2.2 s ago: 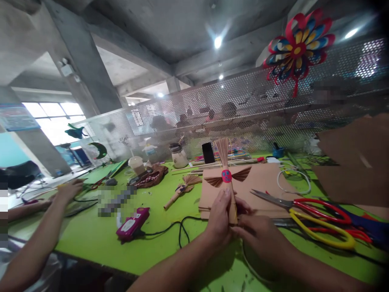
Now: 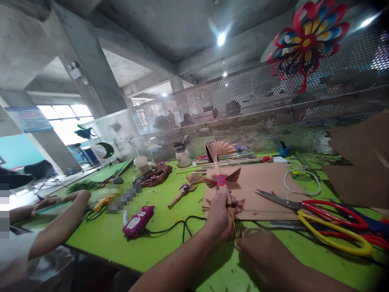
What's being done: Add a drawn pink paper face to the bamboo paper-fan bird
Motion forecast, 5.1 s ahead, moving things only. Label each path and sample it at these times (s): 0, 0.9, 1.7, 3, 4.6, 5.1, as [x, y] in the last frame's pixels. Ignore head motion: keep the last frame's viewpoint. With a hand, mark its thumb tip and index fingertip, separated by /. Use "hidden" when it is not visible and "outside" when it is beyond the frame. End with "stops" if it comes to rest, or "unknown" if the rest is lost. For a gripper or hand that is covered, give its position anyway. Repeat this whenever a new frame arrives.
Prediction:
paper-fan bird with pink face: [221, 179] [223, 179] [238, 185] [231, 184] [236, 185] [236, 186]
left hand: [229, 187]/[228, 194] [229, 187]/[230, 193] [242, 196]/[241, 208] [236, 192]/[237, 202] [242, 199]/[240, 205] [240, 199]/[240, 202]
right hand: [247, 252]/[243, 258] [243, 261]/[248, 264] [248, 150]/[246, 151] [254, 162]/[254, 169] [242, 141]/[235, 141] [242, 146]/[240, 148]

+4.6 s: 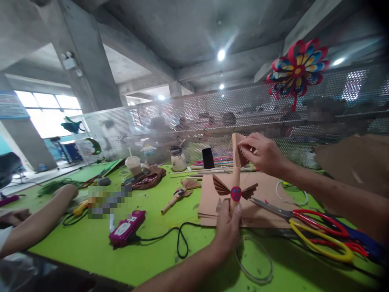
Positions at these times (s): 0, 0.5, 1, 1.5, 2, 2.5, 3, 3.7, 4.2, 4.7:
left hand: [241, 205]/[238, 211] [238, 205]/[238, 209] [238, 207]/[237, 208] [238, 208]/[239, 208] [239, 209]/[240, 207] [233, 207]/[235, 203] [236, 207]/[236, 203] [240, 209]/[241, 207] [240, 208]/[242, 208] unknown
right hand: [244, 149]/[238, 149] [245, 154]/[243, 156] [249, 147]/[244, 138] [252, 143]/[244, 136] [250, 146]/[243, 142] [243, 150]/[249, 143] [240, 165]/[239, 169] [243, 180]/[245, 190] [240, 185]/[243, 189] [248, 163]/[246, 167]

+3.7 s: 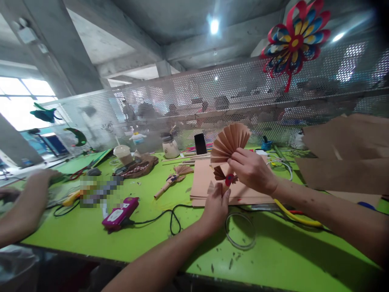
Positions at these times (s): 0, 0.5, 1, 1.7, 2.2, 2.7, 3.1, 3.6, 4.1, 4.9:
paper-fan bird with pink face: [230, 178] [228, 177] [226, 174] [226, 174] [228, 177] [223, 175] [211, 167] [218, 173] [219, 173] [210, 170]
right hand: [230, 163]/[233, 172] [227, 168]/[230, 171] [236, 146]/[234, 150] [253, 136]/[251, 141] [247, 129]/[248, 131] [248, 133]/[246, 140] [232, 187]/[229, 186] [222, 198]/[220, 198] [221, 200]/[221, 196] [227, 198]/[229, 196]

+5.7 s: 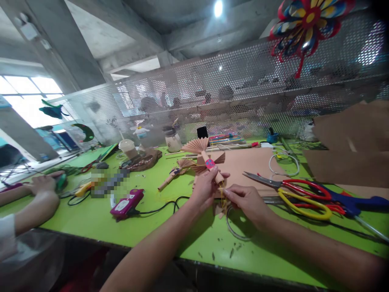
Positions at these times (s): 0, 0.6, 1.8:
left hand: [220, 166]/[219, 172] [221, 167]/[223, 173] [214, 162]/[213, 166]
right hand: [222, 191]/[223, 199] [221, 190]/[220, 196] [215, 212]/[223, 224]

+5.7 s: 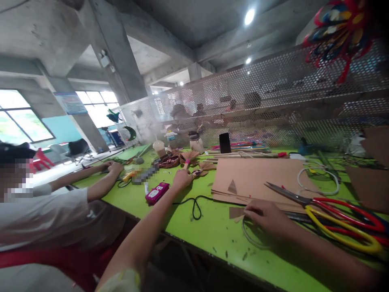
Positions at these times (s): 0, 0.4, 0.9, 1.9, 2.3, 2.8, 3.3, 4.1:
left hand: [192, 172]/[190, 170] [192, 175]/[189, 174] [187, 162]/[183, 162] [225, 171]/[222, 168] [245, 171]/[243, 175] [229, 170]/[227, 173] [238, 186]/[237, 182] [229, 186]/[226, 186]
right hand: [245, 212]/[244, 218] [244, 212]/[244, 219] [244, 213]/[242, 219] [247, 206]/[246, 215] [264, 182]/[263, 191] [266, 215]/[264, 217] [272, 213]/[269, 215] [246, 219]/[238, 222]

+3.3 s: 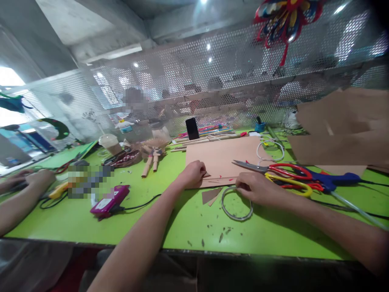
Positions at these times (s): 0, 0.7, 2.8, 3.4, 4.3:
red and yellow handled scissors: [272, 172] [272, 172] [272, 172] [273, 167] [307, 212]
small triangular brown paper scrap: [206, 174] [195, 174] hidden hidden hidden
left hand: [208, 172]/[207, 168] [198, 173]/[196, 174] outside [230, 173]/[232, 176] [253, 162]/[254, 166]
right hand: [240, 189]/[238, 191] [218, 203]/[212, 208] [349, 211]/[338, 213] [283, 175]/[272, 162] [316, 196]/[309, 191]

